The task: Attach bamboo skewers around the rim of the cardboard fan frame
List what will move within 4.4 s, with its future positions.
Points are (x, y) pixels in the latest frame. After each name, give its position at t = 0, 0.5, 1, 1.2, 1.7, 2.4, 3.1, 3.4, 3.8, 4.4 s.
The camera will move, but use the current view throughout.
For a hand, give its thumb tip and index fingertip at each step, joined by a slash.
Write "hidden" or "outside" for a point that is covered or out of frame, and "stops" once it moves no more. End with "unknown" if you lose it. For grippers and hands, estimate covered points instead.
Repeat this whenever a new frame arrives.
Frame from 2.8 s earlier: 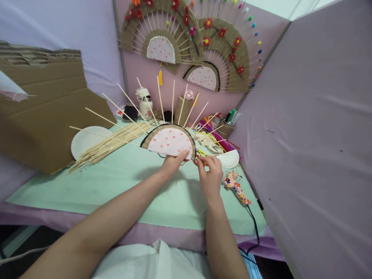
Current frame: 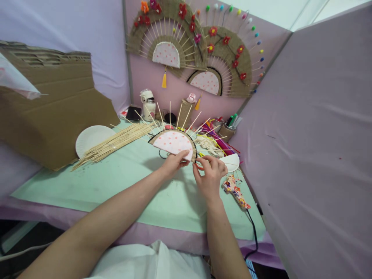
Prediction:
semicircular cardboard fan frame with skewers: (174, 143) (173, 143) (174, 144) (174, 143) (174, 144) (173, 143) (174, 142) (174, 140) (168, 135) (172, 138)
left hand: (189, 151)/(189, 152) (189, 151)/(189, 152) (189, 151)/(189, 153) (190, 151)/(189, 153) (190, 152)/(189, 153) (186, 149)/(186, 151) (185, 147)/(187, 149) (184, 147)/(186, 148) (177, 142)/(181, 142) (183, 147)/(185, 147)
right hand: (196, 164)/(197, 159) (195, 165)/(197, 160) (197, 164)/(197, 163) (198, 165)/(198, 162) (198, 165)/(198, 161) (202, 172)/(204, 170) (213, 162)/(218, 157) (233, 165)/(239, 162) (203, 160)/(204, 163) (191, 157)/(194, 158)

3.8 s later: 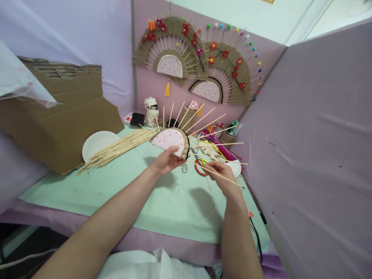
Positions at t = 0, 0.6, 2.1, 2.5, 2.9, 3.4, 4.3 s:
floral-patterned hot glue gun: (250, 213) (250, 213) (250, 213) (250, 213) (250, 213) (240, 192) (212, 178)
left hand: (180, 147)/(184, 148) (186, 152)/(188, 153) (185, 152)/(187, 152) (185, 150)/(187, 150) (186, 150)/(187, 150) (186, 150)/(185, 150) (190, 156)/(190, 158)
right hand: (205, 166)/(206, 169) (193, 162)/(196, 164) (195, 158)/(196, 157) (223, 190)/(222, 189) (242, 204)/(245, 196) (238, 195)/(239, 189) (204, 187)/(202, 188)

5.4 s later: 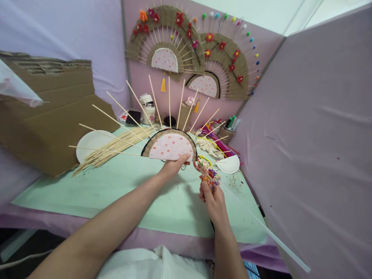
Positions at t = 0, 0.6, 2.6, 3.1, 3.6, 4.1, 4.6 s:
floral-patterned hot glue gun: (209, 174) (209, 176) (209, 176) (211, 176) (244, 178) (238, 186) (242, 191)
left hand: (189, 154)/(190, 157) (190, 155)/(190, 157) (190, 156)/(192, 158) (191, 157)/(192, 159) (186, 150)/(186, 152) (183, 146)/(183, 148) (184, 149)/(185, 150)
right hand: (203, 182)/(199, 182) (203, 182)/(199, 183) (206, 181)/(201, 182) (206, 180)/(202, 181) (238, 184)/(240, 181) (238, 185)/(241, 179) (197, 162)/(196, 156)

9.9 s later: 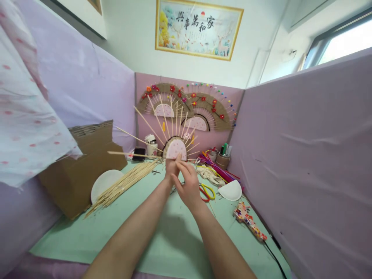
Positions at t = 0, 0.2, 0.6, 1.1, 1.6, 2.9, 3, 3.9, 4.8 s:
semicircular cardboard fan frame with skewers: (175, 149) (175, 148) (184, 160) (189, 164) (185, 166) (182, 167) (182, 168) (175, 166) (178, 174)
left hand: (183, 154)/(187, 152) (179, 152)/(176, 147) (186, 165)/(183, 162) (162, 168)/(163, 165) (164, 169)/(164, 166) (166, 169)/(169, 167) (167, 169)/(170, 168) (168, 173)/(169, 169) (168, 182)/(170, 178)
right hand: (176, 175)/(176, 165) (180, 179)/(179, 181) (193, 166)/(193, 164) (199, 169)/(197, 169) (196, 171)/(196, 171) (190, 173)/(190, 171) (190, 173)/(190, 171) (186, 176)/(188, 174) (195, 174)/(196, 178)

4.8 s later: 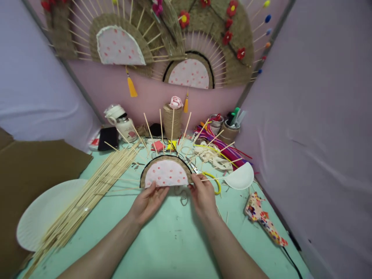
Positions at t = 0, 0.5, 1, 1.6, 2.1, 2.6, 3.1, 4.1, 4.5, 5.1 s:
semicircular cardboard fan frame with skewers: (166, 172) (166, 176) (166, 175) (174, 168) (166, 176) (166, 183) (168, 184) (162, 176) (161, 175) (149, 169)
left hand: (154, 183)/(157, 173) (156, 186)/(159, 176) (156, 184)/(159, 176) (137, 176)/(143, 166) (152, 183)/(156, 179) (159, 191)/(161, 180) (159, 193)/(162, 182) (148, 184)/(154, 181) (147, 182)/(150, 180) (134, 176)/(138, 174)
right hand: (193, 174)/(195, 178) (191, 176)/(194, 175) (188, 180)/(193, 172) (190, 178)/(192, 175) (184, 182)/(185, 176) (177, 193)/(176, 185) (180, 196)/(179, 195) (152, 231)/(158, 224) outside outside

